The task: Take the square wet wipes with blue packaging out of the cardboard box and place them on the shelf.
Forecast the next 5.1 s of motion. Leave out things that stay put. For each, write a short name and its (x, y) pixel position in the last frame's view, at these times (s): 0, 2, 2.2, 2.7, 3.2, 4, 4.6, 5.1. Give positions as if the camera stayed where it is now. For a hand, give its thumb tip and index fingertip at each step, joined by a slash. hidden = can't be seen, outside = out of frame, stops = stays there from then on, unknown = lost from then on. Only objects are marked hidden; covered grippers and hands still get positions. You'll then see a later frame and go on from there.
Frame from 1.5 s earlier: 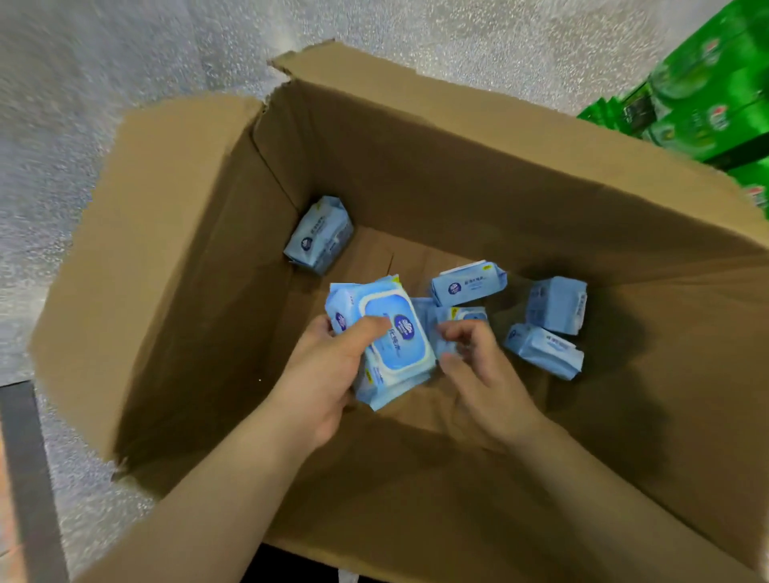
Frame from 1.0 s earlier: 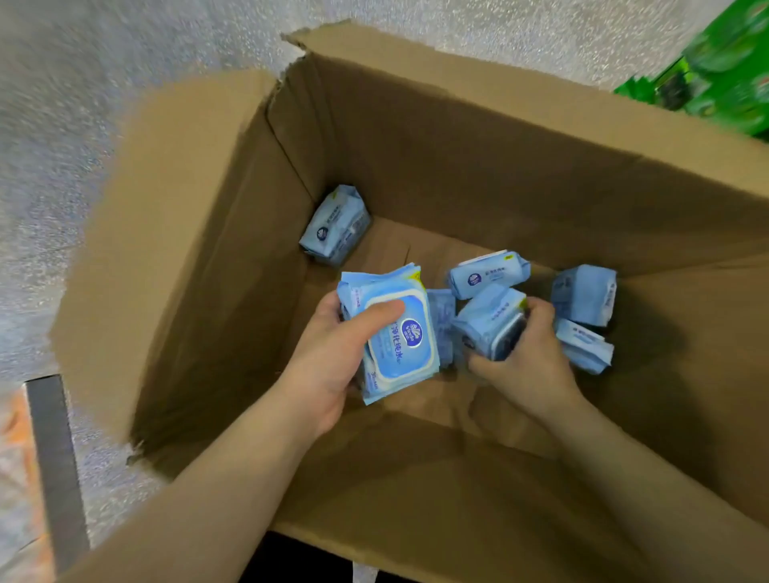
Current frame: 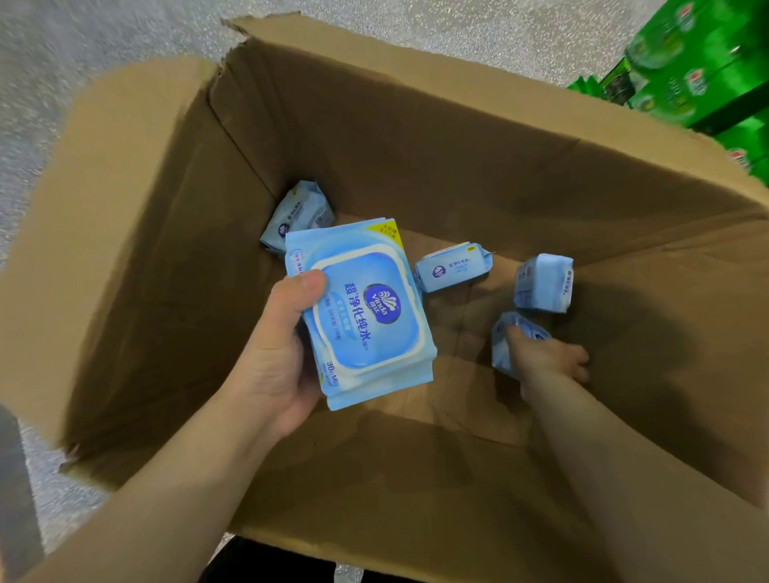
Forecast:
blue square wet wipes pack: (517, 343) (420, 337) (583, 336) hidden hidden hidden hidden hidden
right hand: (501, 325)/(564, 353) (391, 334)/(412, 332) (644, 371)/(527, 298) unknown

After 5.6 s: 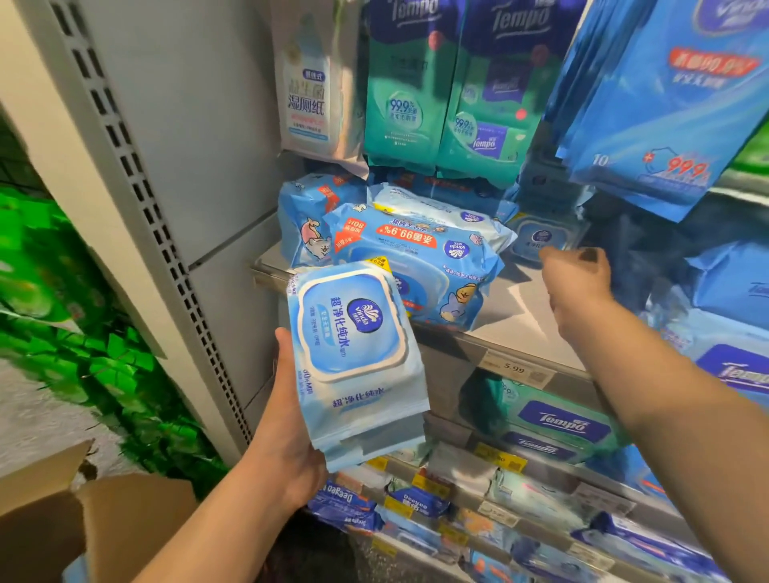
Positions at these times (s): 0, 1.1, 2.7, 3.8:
blue square wet wipes pack: (373, 439) (343, 371) (339, 380) (390, 393)
blue square wet wipes pack: (354, 343) (443, 317) (526, 253) (546, 247)
left hand: (290, 337)/(359, 333) (296, 317)/(352, 328) (276, 334)/(340, 328) (329, 325)/(342, 330)
right hand: (541, 245)/(562, 250) (425, 318)/(430, 300) (544, 251)/(565, 233) (370, 376)/(388, 366)

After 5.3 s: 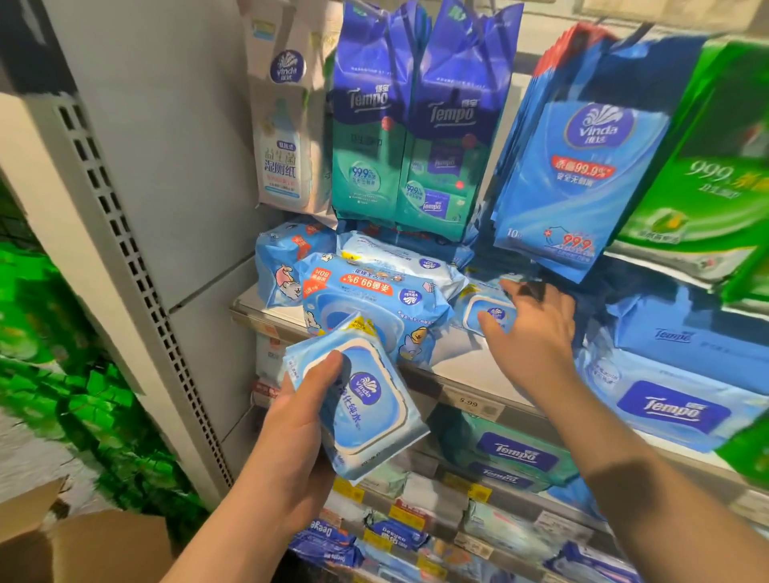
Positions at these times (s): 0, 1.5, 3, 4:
blue square wet wipes pack: (490, 309) (505, 299) stops
blue square wet wipes pack: (358, 399) (505, 331) hidden hidden
left hand: (341, 366)/(357, 346) (516, 343)/(503, 324) unknown
right hand: (487, 308)/(503, 284) (516, 373)/(531, 334) unknown

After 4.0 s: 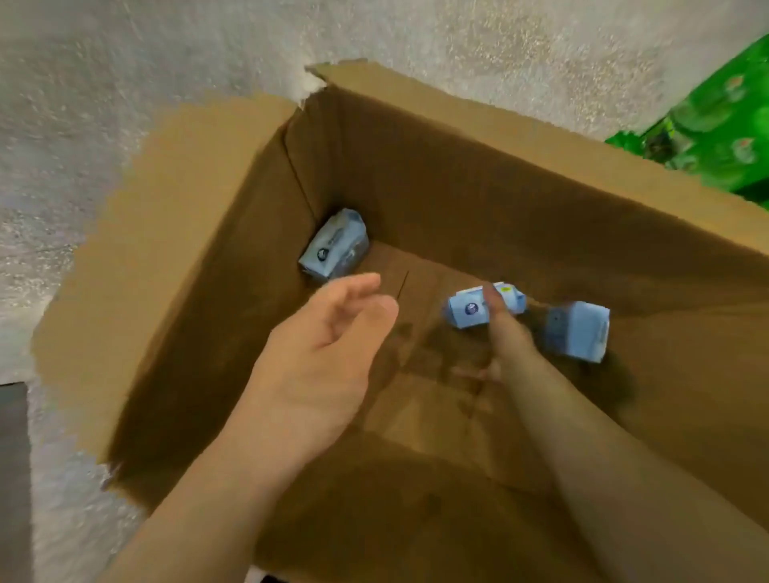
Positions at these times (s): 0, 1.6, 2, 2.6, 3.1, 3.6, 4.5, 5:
blue square wet wipes pack: (483, 304) (400, 402) (380, 418) (346, 446) (487, 572) outside outside outside
blue square wet wipes pack: (578, 331) (359, 305) (348, 316) (331, 333) outside hidden hidden hidden
blue square wet wipes pack: (334, 245) (334, 245) (371, 258) (428, 277) outside hidden hidden hidden
left hand: (384, 287)/(383, 265) (297, 281)/(363, 295) unknown
right hand: (480, 281)/(477, 310) (360, 417)/(344, 307) unknown

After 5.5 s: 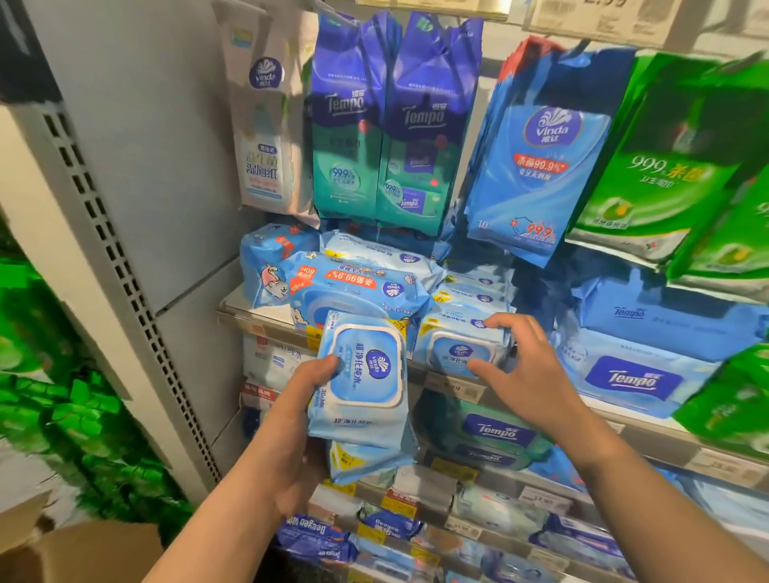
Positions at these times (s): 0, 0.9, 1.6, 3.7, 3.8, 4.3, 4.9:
blue square wet wipes pack: (370, 457) (399, 428) (362, 402) (348, 412) (352, 406) (436, 376) (492, 279)
blue square wet wipes pack: (363, 376) (433, 373) (475, 283) (475, 243) (477, 248) (477, 248) hidden
left hand: (346, 374)/(366, 377) (403, 350)/(389, 348) (339, 354)/(354, 353) (323, 383)/(343, 366) (335, 370)/(354, 358) (432, 337)/(432, 325) (429, 298)/(435, 283)
right hand: (472, 364)/(485, 328) (446, 355)/(438, 347) (454, 298)/(482, 262) (460, 253)/(483, 250) (458, 264)/(486, 256) (445, 331)/(436, 342) (518, 267)/(513, 272)

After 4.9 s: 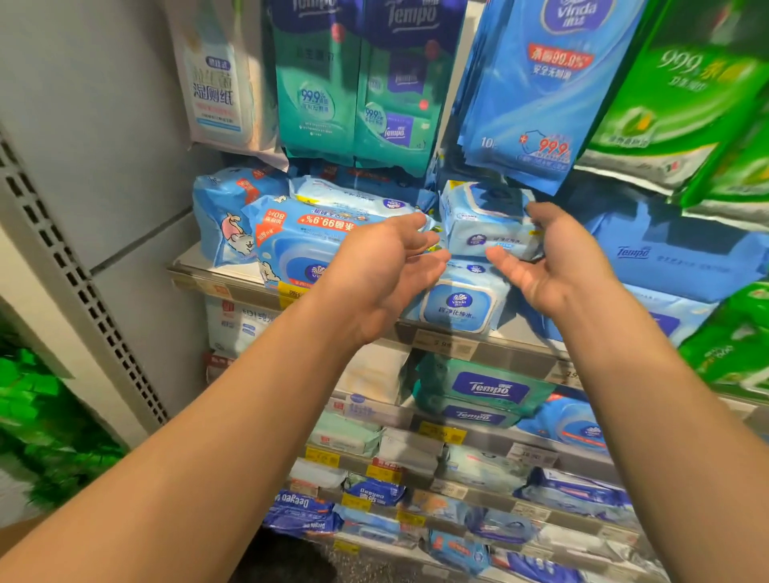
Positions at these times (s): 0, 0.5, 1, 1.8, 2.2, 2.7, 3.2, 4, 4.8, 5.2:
open cardboard box: (18, 537) (18, 537) (18, 537) (18, 537) (18, 537) (18, 537) outside hidden hidden hidden
blue square wet wipes pack: (488, 221) (478, 212) (468, 201) (475, 213) (475, 213) hidden hidden hidden hidden hidden
left hand: (422, 240)/(427, 225) (449, 231)/(441, 213) (439, 221)/(453, 214) (434, 327)/(422, 287) (241, 572)/(216, 486) outside unknown
right hand: (517, 206)/(510, 213) (489, 194)/(492, 189) (464, 208)/(479, 219) (469, 307)/(486, 278) (371, 490)/(386, 420) outside outside unknown

